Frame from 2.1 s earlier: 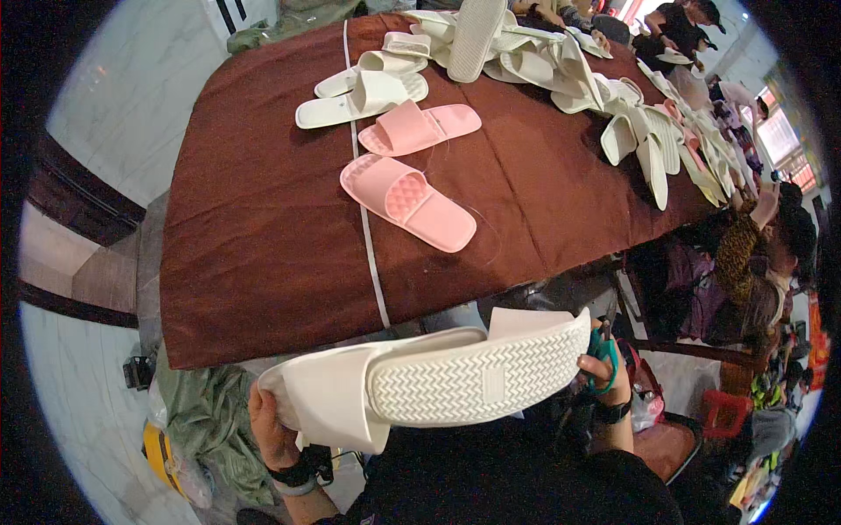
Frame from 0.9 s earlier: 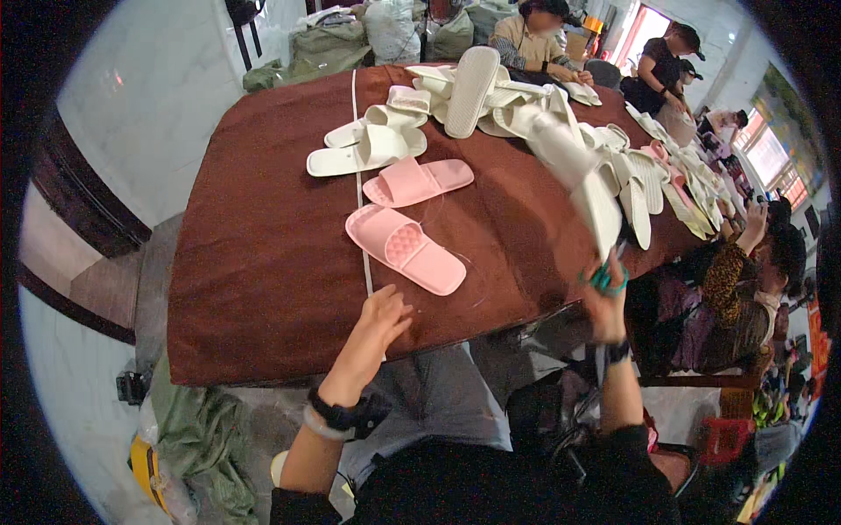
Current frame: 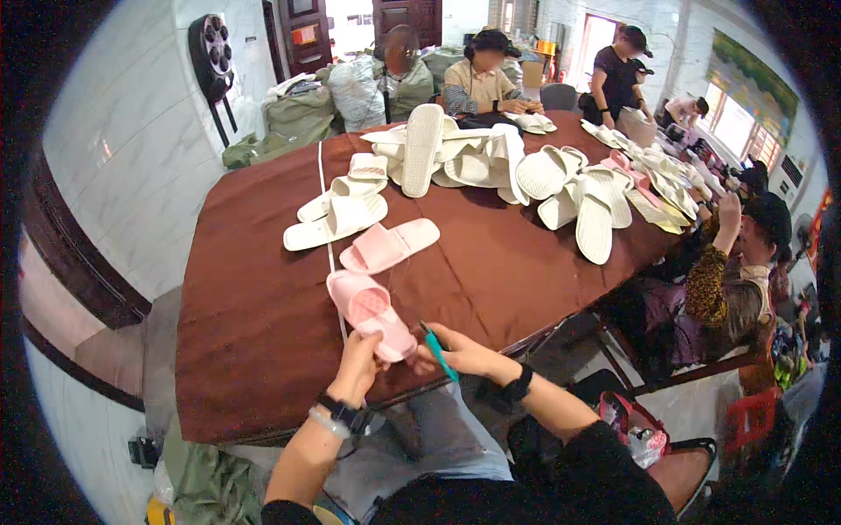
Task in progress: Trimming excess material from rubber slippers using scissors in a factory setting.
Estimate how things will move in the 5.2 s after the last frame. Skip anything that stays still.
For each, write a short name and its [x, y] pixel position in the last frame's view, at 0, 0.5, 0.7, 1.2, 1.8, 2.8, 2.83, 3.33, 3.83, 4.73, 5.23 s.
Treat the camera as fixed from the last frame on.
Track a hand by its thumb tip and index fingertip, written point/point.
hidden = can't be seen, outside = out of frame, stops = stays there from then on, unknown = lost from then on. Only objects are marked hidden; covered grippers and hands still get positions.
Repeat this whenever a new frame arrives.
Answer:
teal-handled scissors: [438, 350] [441, 424] [407, 422] [403, 415] [382, 324] [438, 356] [434, 357] [481, 378] [526, 397] [511, 275] [480, 289]
pink slipper: [371, 315] [328, 407] [327, 418] [320, 421] [268, 392] [327, 432] [329, 432] [392, 426] [438, 388] [598, 184] [598, 184]
pink slipper: [390, 245] [369, 323] [368, 336] [368, 336] [368, 337] [443, 406] [439, 409] [480, 416] [466, 389] [606, 183] [606, 183]
left hand: [382, 332]/[384, 326] [334, 437]/[334, 423] [335, 451]/[332, 434] [330, 455]/[326, 441] [298, 424]/[308, 425] [272, 426]/[278, 420] [276, 427]/[282, 420] [351, 419]/[354, 406] [328, 373]/[327, 358] [245, 478]/[237, 466] [291, 294]/[285, 278]
right hand: [423, 352]/[415, 333] [425, 426]/[412, 416] [392, 426]/[391, 415] [382, 422]/[381, 406] [361, 337]/[369, 310] [442, 401]/[437, 380] [439, 403]/[432, 385] [481, 389]/[451, 389] [508, 390]/[500, 374] [503, 283]/[508, 263] [480, 303]/[473, 281]

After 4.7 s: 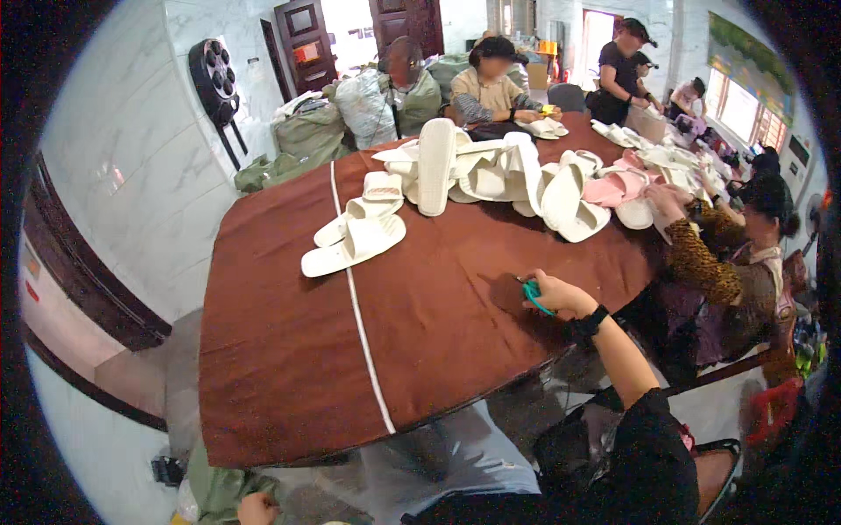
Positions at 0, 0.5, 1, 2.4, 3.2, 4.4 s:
teal-handled scissors: [532, 293] [502, 310] [508, 323] [410, 462] [416, 437] [543, 403]
white slipper: [355, 245] [355, 245] [362, 255] [318, 445] [272, 494] [395, 447]
white slipper: [355, 218] [355, 218] [355, 218] [355, 218] [402, 374] [485, 422]
left hand: [274, 505]/[266, 494] [311, 329]/[304, 311] [363, 259]/[360, 260] [360, 484]/[353, 467] outside [331, 439]/[356, 430]
right hand: [525, 301]/[528, 280] [503, 324]/[494, 302] [507, 341]/[511, 302] [401, 471]/[404, 456] [430, 442]/[407, 421] [521, 410]/[528, 393]

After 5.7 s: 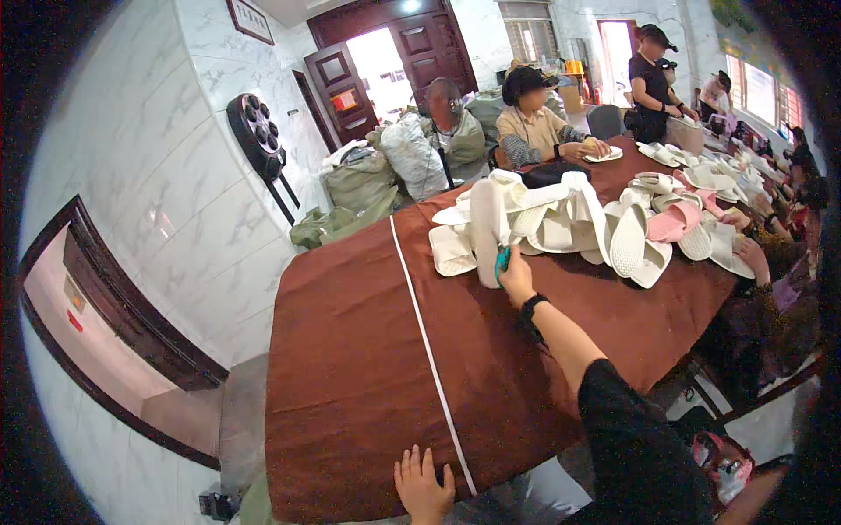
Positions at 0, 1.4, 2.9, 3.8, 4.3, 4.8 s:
teal-handled scissors: [503, 260] [507, 495] [609, 451] hidden hidden [501, 486]
white slipper: [489, 232] [412, 512] [395, 523] [416, 512] [413, 523] outside
white slipper: hidden [463, 421] [582, 408] [564, 476] [522, 521] [385, 508]
left hand: [446, 467]/[431, 451] outside/[410, 515] outside/[348, 511] [358, 511]/[393, 490] [383, 516]/[418, 495] outside/[339, 521]
right hand: [502, 265]/[509, 250] [489, 496]/[488, 501] [597, 443]/[580, 423] [579, 463]/[555, 460] [564, 490]/[554, 475] [496, 492]/[492, 467]

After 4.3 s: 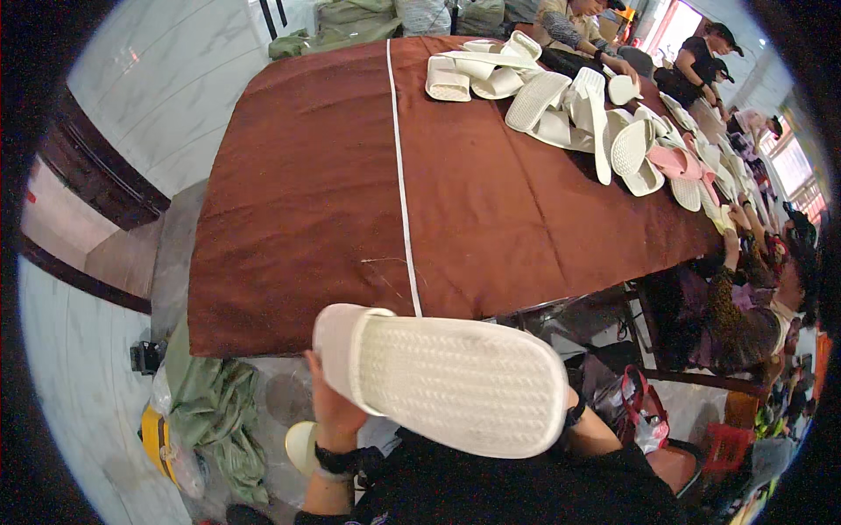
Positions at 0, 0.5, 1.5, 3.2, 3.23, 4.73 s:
teal-handled scissors: hidden [456, 329] [558, 313] [590, 138] [590, 137] [546, 270]
white slipper: [352, 354] [257, 360] [266, 349] hidden hidden hidden
white slipper: [460, 385] [313, 340] [314, 299] hidden hidden hidden
white slipper: hidden hidden hidden [598, 95] [599, 93] [404, 299]
left hand: [311, 348]/[356, 325] [255, 384]/[259, 354] [244, 382]/[257, 355] [385, 289]/[370, 271] [385, 289]/[370, 271] [412, 328]/[374, 293]
right hand: [513, 359]/[503, 339] [448, 335]/[451, 301] [516, 326]/[536, 304] [593, 141]/[597, 134] [593, 140]/[597, 133] [530, 265]/[536, 254]

